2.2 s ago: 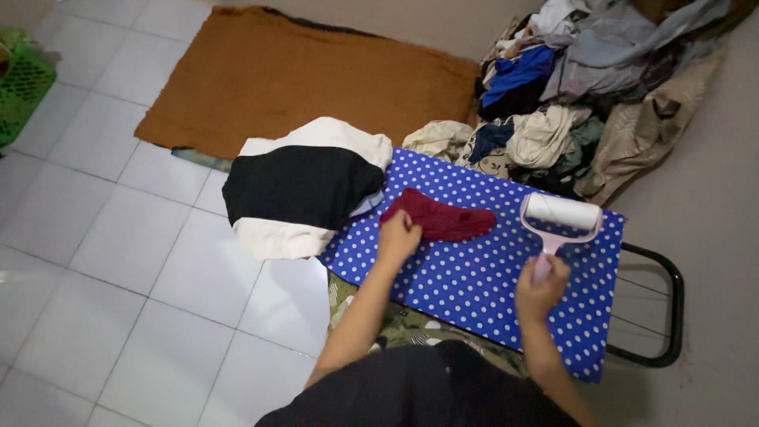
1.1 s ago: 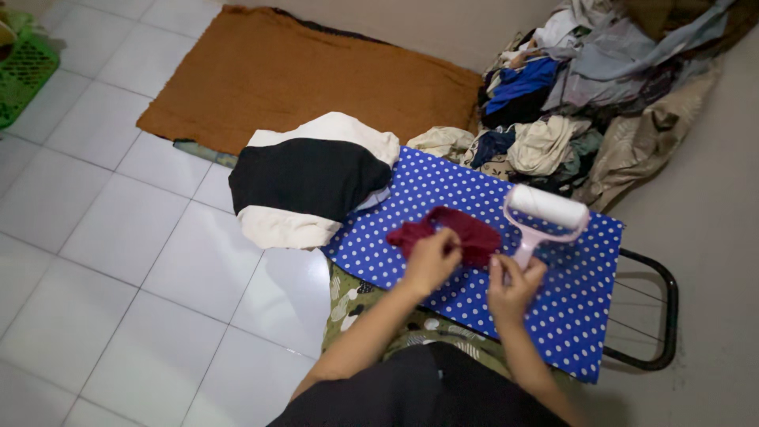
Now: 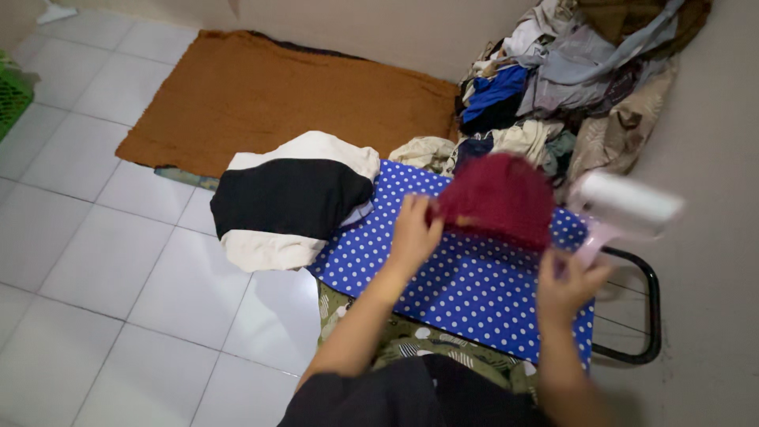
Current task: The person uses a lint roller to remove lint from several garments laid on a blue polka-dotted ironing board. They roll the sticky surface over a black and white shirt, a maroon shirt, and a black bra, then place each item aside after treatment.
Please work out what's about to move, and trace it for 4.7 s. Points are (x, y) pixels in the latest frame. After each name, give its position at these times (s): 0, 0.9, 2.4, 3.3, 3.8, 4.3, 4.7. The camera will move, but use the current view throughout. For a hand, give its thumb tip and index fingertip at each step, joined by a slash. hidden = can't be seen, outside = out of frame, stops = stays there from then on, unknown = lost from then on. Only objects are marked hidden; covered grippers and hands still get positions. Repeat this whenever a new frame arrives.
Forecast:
pink lint roller with white roll: (614, 219) (610, 262) (650, 280) (528, 263) (480, 250) (475, 200) (447, 240)
small maroon garment with yellow label: (498, 202) (480, 237) (484, 236) (469, 249) (438, 247) stops
left hand: (438, 216)/(434, 209) (515, 264)/(518, 243) (411, 224)/(409, 209) (428, 263)/(426, 240) (472, 287)/(425, 226) (450, 265)/(421, 208) (440, 282)/(394, 220)
right hand: (548, 253)/(558, 257) (560, 299)/(556, 292) (588, 313)/(587, 307) (502, 303)/(503, 292) (491, 277)/(495, 253) (486, 217)/(494, 200) (454, 264)/(458, 244)

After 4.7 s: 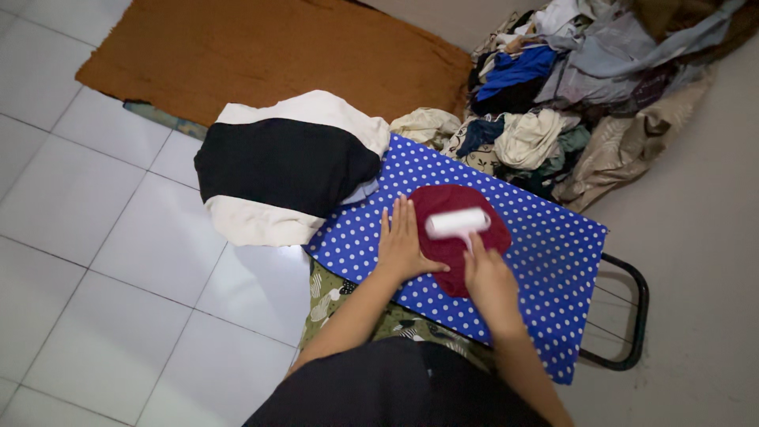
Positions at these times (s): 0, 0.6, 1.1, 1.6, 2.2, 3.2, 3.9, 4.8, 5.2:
pink lint roller with white roll: (460, 229) (470, 242) (459, 212) (484, 270) (447, 193) (446, 194) (456, 217) (461, 231) (453, 217)
left hand: (447, 271)/(405, 201) (445, 272)/(404, 202) (441, 271)/(403, 200) (435, 275)/(405, 198) stops
right hand: (466, 255)/(471, 235) (480, 273)/(486, 250) (464, 235)/(469, 215) (492, 300)/(495, 277) (451, 210)/(456, 192) (451, 211)/(457, 194) (465, 239)/(467, 217) (472, 253)/(473, 232) (463, 241)/(464, 217)

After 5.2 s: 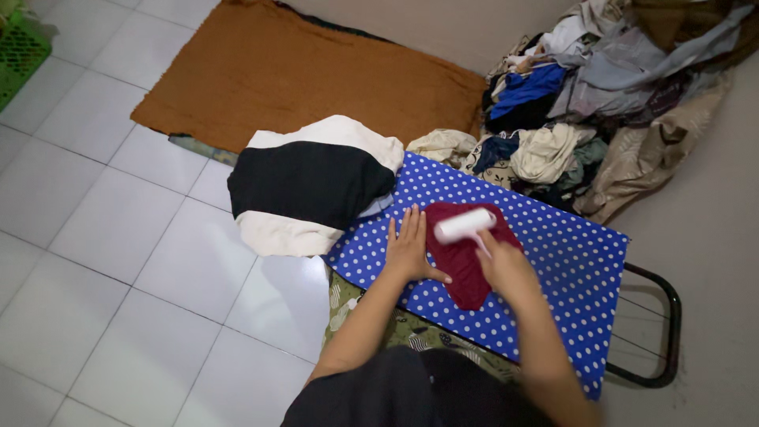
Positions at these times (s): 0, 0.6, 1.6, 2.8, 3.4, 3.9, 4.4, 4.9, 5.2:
pink lint roller with white roll: (468, 230) (468, 228) (462, 206) (515, 195) (601, 256) (599, 266) (557, 254) (544, 222) (578, 253)
small maroon garment with yellow label: (468, 253) (468, 253) (468, 253) (468, 253) (497, 235) (478, 234) (477, 235) (469, 232) (466, 235)
left hand: (448, 285)/(418, 211) (449, 286)/(419, 211) (450, 284)/(420, 209) (455, 292)/(429, 221) (533, 226)/(535, 218) (436, 237)/(432, 231) (483, 276)/(437, 227) (491, 239)/(477, 236) (490, 246)/(487, 243)
right hand: (479, 254)/(480, 231) (479, 249)/(480, 229) (468, 227)/(472, 209) (528, 216)/(533, 199) (607, 291)/(586, 295) (607, 297)/(590, 289) (579, 285)/(575, 263) (552, 256)/(562, 233) (580, 288)/(594, 265)

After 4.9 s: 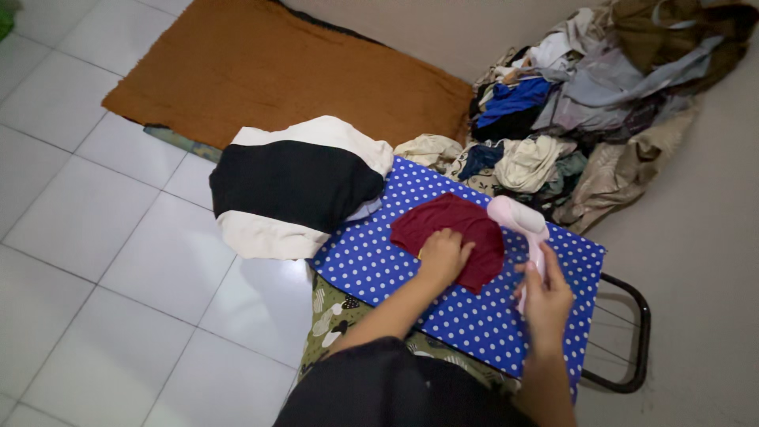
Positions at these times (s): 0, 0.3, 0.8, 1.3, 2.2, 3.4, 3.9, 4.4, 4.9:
pink lint roller with white roll: (523, 231) (553, 262) (464, 242) (470, 242) (450, 246) (535, 291) (587, 272) (611, 284) (495, 235)
small maroon garment with yellow label: (451, 238) (447, 241) (444, 246) (444, 246) (444, 246) (444, 246) (470, 238) (499, 252) (499, 252)
left hand: (471, 246)/(458, 242) (471, 253)/(468, 250) (449, 266)/(410, 218) (442, 271)/(403, 214) (428, 276)/(390, 223) (444, 277)/(417, 221) (502, 242)/(503, 235) (441, 252)/(433, 234) (458, 289)/(454, 267)
right hand: (529, 264)/(540, 243) (555, 296)/(568, 275) (469, 265)/(471, 245) (482, 265)/(481, 243) (469, 267)/(469, 246) (549, 324)/(555, 300) (590, 314)/(605, 293) (611, 327)/(631, 304) (498, 253)/(505, 238)

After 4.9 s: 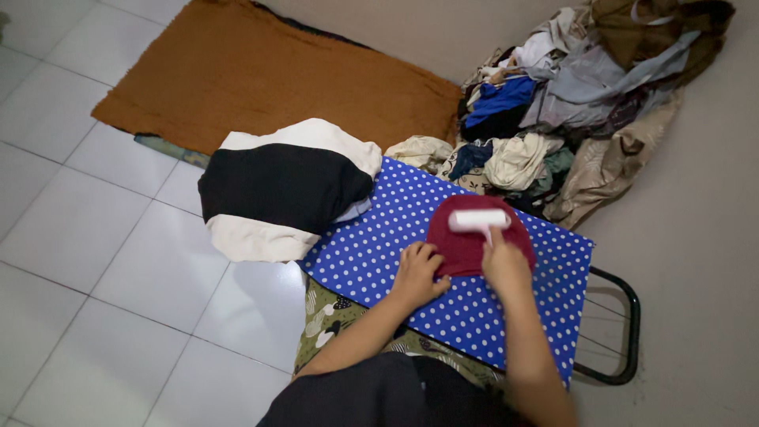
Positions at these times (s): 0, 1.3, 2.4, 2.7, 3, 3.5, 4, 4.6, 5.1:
pink lint roller with white roll: (482, 227) (504, 194) (535, 210) (574, 257) (576, 257) (582, 257) (509, 254) (517, 206) (526, 282)
small maroon garment with yellow label: (478, 237) (478, 237) (478, 237) (465, 231) (514, 250) (472, 246) (462, 251) (464, 251) (486, 264)
left hand: (447, 281)/(442, 259) (435, 259)/(431, 236) (416, 260)/(413, 236) (492, 268)/(495, 236) (524, 228)/(525, 219) (428, 246)/(405, 225) (466, 274)/(459, 243) (469, 277)/(466, 249) (477, 287)/(472, 250)
right hand: (486, 244)/(492, 228) (515, 204)/(517, 191) (552, 240)/(540, 227) (587, 286)/(569, 293) (589, 288)/(570, 293) (588, 290)/(575, 285) (528, 285)/(532, 265) (522, 235)/(530, 218) (538, 318)/(549, 290)

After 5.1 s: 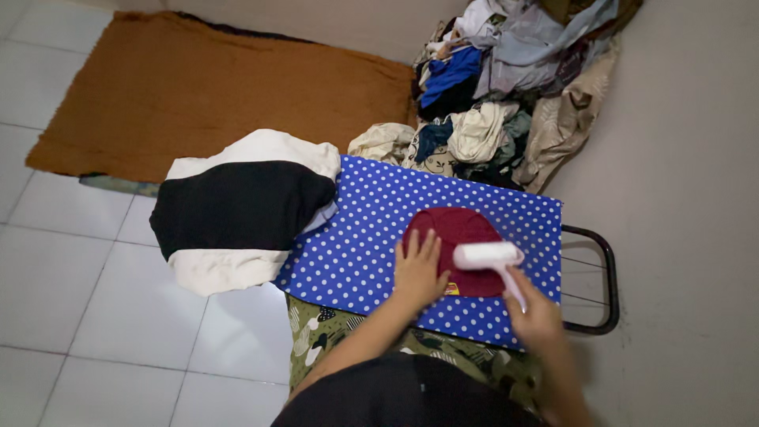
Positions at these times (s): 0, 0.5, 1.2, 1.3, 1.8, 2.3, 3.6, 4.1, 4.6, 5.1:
pink lint roller with white roll: (492, 261) (465, 207) (467, 225) (464, 210) (475, 281) (462, 217) (463, 270) (464, 210) (469, 240) (544, 229)
left hand: (448, 273)/(438, 237) (446, 278)/(423, 232) (446, 280)/(418, 231) (443, 276)/(418, 232) (422, 262)/(415, 230) (413, 256)/(405, 227) (404, 275)/(396, 264) (407, 274)/(399, 258) (444, 300)/(444, 285) (454, 297)/(455, 277)
right hand: (508, 293)/(514, 265) (470, 227)/(473, 205) (470, 251)/(473, 229) (465, 233)/(469, 212) (485, 310)/(485, 285) (465, 238)/(469, 218) (482, 293)/(478, 268) (478, 240)/(484, 217) (476, 266)/(481, 244) (531, 260)/(552, 244)

